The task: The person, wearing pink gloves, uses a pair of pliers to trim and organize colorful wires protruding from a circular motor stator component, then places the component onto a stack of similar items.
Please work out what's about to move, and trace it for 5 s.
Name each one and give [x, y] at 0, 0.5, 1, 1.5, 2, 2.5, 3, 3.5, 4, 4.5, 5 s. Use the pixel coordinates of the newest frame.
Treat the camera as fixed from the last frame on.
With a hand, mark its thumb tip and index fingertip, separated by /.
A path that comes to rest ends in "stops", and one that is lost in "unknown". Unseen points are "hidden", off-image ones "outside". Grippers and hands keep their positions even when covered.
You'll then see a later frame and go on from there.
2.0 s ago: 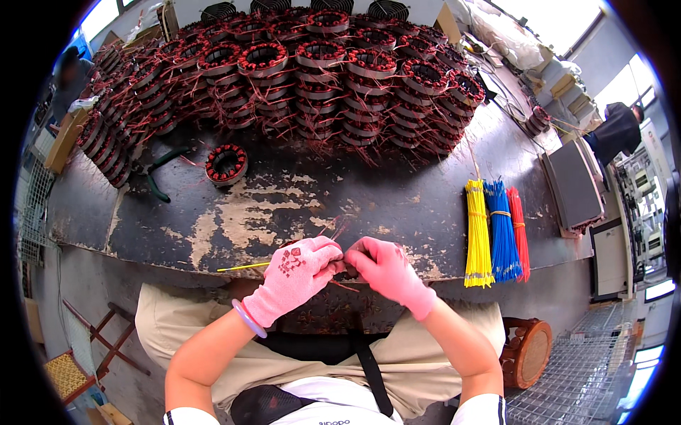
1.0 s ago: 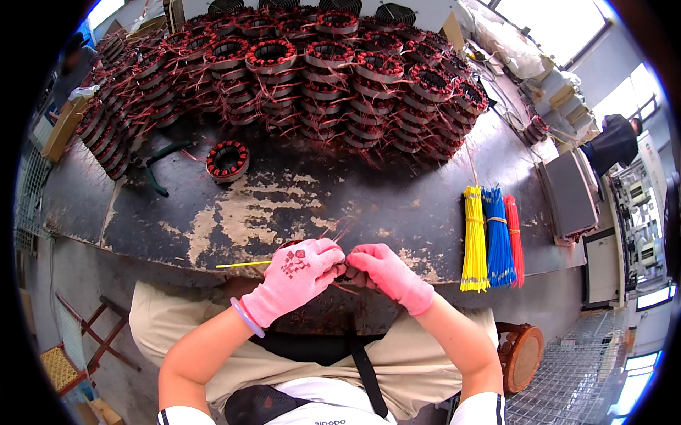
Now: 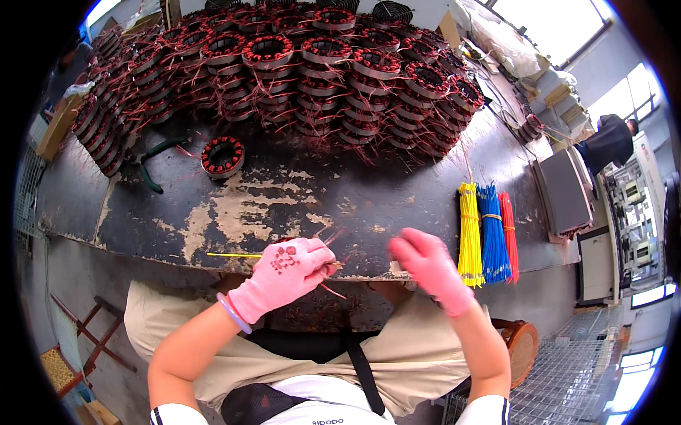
blue lead wire: hidden hidden hidden hidden hidden hidden hidden [524, 253] [504, 262] [521, 270] [325, 312]
left hand: [325, 270]/[328, 265] [327, 270]/[329, 265] [326, 269]/[328, 263] [332, 269]/[328, 262] [303, 252]/[311, 240] [305, 244]/[307, 230] [316, 247]/[320, 229] [323, 370]/[333, 351] [289, 390]/[290, 365] [292, 333]/[295, 309] [366, 326]/[383, 310]
right hand: [390, 241]/[393, 255] [343, 268]/[342, 258] [339, 272]/[344, 263] [345, 273]/[342, 262] [340, 273]/[332, 265] [498, 269]/[499, 287] [518, 272]/[510, 276] [541, 279]/[532, 279] [509, 293]/[504, 292] [527, 294]/[523, 292] [399, 346]/[398, 333]

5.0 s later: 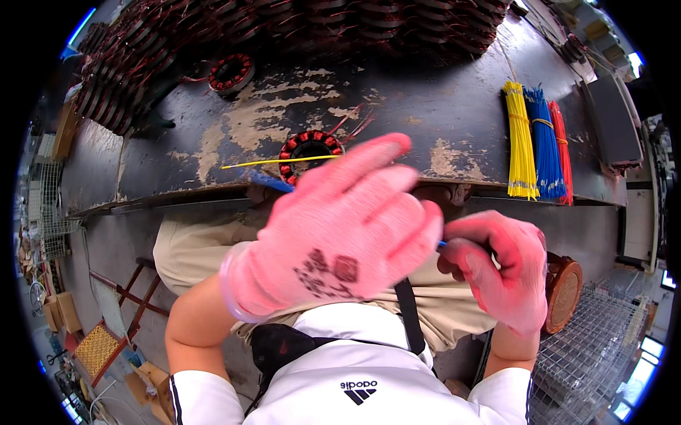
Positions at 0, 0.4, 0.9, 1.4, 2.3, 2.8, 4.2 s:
blue lead wire: [346, 210] [264, 203] [263, 206] [294, 167] [277, 160] [284, 166] [287, 169]
left hand: [399, 229]/[420, 205] [345, 215]/[353, 188] [334, 208]/[347, 182] [332, 152]/[337, 123] [349, 157]/[351, 145] [360, 166]/[358, 153] [361, 167]/[363, 154]
right hand: [443, 258]/[441, 239] [385, 216]/[375, 193] [371, 213]/[371, 189] [357, 148]/[354, 143] [377, 159]/[375, 146] [375, 151]/[372, 142] [377, 173]/[376, 150]

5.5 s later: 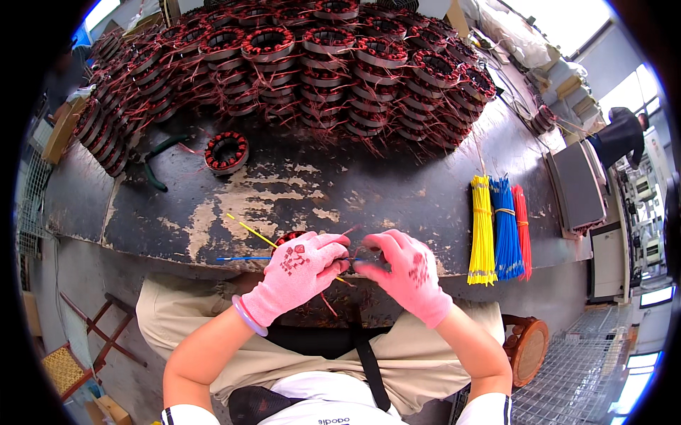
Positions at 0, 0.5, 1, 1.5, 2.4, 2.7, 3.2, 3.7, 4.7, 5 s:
motor stator ring with red windings: [299, 254] [300, 252] [298, 252] [300, 251] [302, 256] [289, 262] [294, 251] [332, 273] [303, 257] [304, 257]
blue lead wire: [275, 258] [275, 256] [277, 256] [276, 251] [270, 254] [287, 249] stops
red lead wire: hidden hidden hidden hidden hidden hidden [515, 234] [451, 222] [271, 250] [270, 249]
left hand: [343, 267]/[343, 255] [341, 265]/[342, 257] [342, 265]/[339, 257] [338, 262]/[342, 253] [308, 245]/[318, 231] [304, 242]/[318, 226] [297, 237]/[308, 223] [361, 274]/[356, 244] [327, 252]/[334, 242] [334, 254]/[335, 245]
right hand: [360, 269]/[369, 245] [353, 265]/[352, 269] [404, 282]/[411, 288] [354, 252]/[350, 261] [356, 263]/[335, 250] [387, 254]/[383, 233] [515, 269]/[519, 271] [493, 288]/[500, 288] [355, 260]/[356, 250] [359, 250]/[354, 240]

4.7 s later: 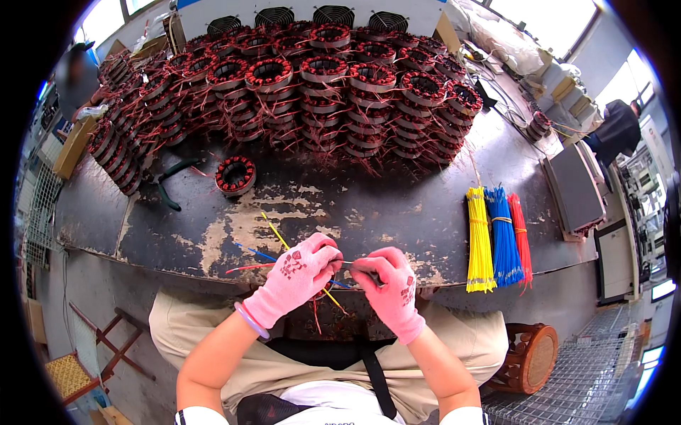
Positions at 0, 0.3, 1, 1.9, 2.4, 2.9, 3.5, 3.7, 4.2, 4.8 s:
red lead wire: [279, 265] [278, 263] [286, 263] [291, 263] [291, 264] [291, 264] [292, 264] [294, 265] [287, 261] [288, 261]
left hand: [330, 266]/[337, 257] [336, 268]/[338, 259] [342, 274]/[344, 264] [346, 276]/[347, 267] [346, 276]/[346, 268] [348, 278]/[347, 270] [351, 280]/[348, 270] [350, 283]/[350, 274] [343, 274]/[342, 267] [346, 278]/[343, 269]
right hand: [356, 273]/[357, 264] [360, 263]/[355, 254] [364, 271]/[361, 248] [360, 268]/[367, 256] [364, 276]/[361, 269] [363, 278]/[367, 258] [363, 278]/[364, 273] [369, 274]/[375, 284] [361, 277]/[356, 255] [361, 280]/[364, 272]

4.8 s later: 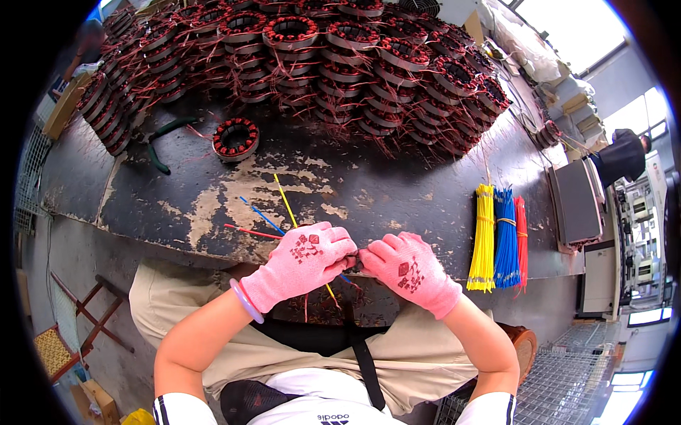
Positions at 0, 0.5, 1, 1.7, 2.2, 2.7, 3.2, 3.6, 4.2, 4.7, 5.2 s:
motor stator ring with red windings: [310, 256] [310, 257] [310, 251] [325, 234] [332, 233] [315, 225] [296, 217] [297, 216] [296, 217] [301, 220] [304, 219]
red lead wire: [285, 239] [286, 240] [290, 234] hidden hidden hidden [305, 212] stops
green-handled cutting pliers: [159, 140] [159, 140] [159, 140] [159, 140] [161, 145] [276, 196] [376, 256] [376, 251] [376, 244] stops
left hand: [349, 264]/[347, 254] [349, 261]/[347, 252] [309, 249]/[328, 216] [339, 250]/[334, 214] [345, 239]/[346, 211] [334, 235]/[333, 223] [297, 250]/[309, 192] [296, 251]/[311, 194] [295, 251]/[311, 194] [306, 253]/[309, 192] [306, 253]/[307, 190]
right hand: [365, 268]/[368, 259] [366, 269]/[359, 253] [365, 259]/[345, 243] [182, 208]/[180, 168] [165, 168]/[183, 129] [293, 196]/[269, 219] [375, 262]/[356, 266] [378, 251]/[360, 263] [382, 248]/[366, 259] [379, 241]/[365, 253] [384, 245]/[364, 258]

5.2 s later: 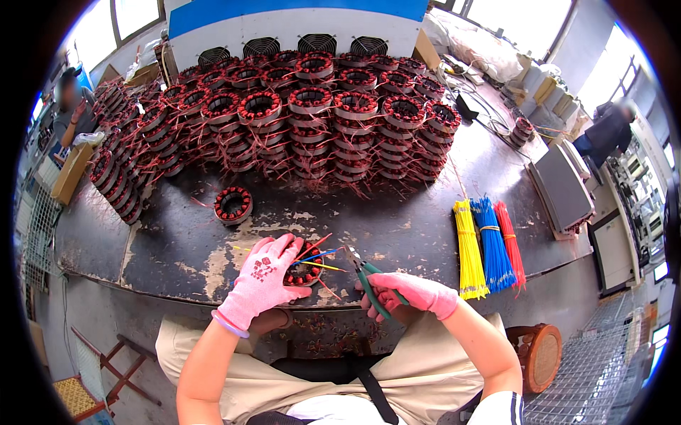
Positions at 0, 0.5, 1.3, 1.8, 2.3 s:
left hand: [305, 293]/[297, 240] [309, 291]/[289, 240] [309, 291]/[292, 237] [318, 278]/[275, 242] [318, 280]/[276, 241]

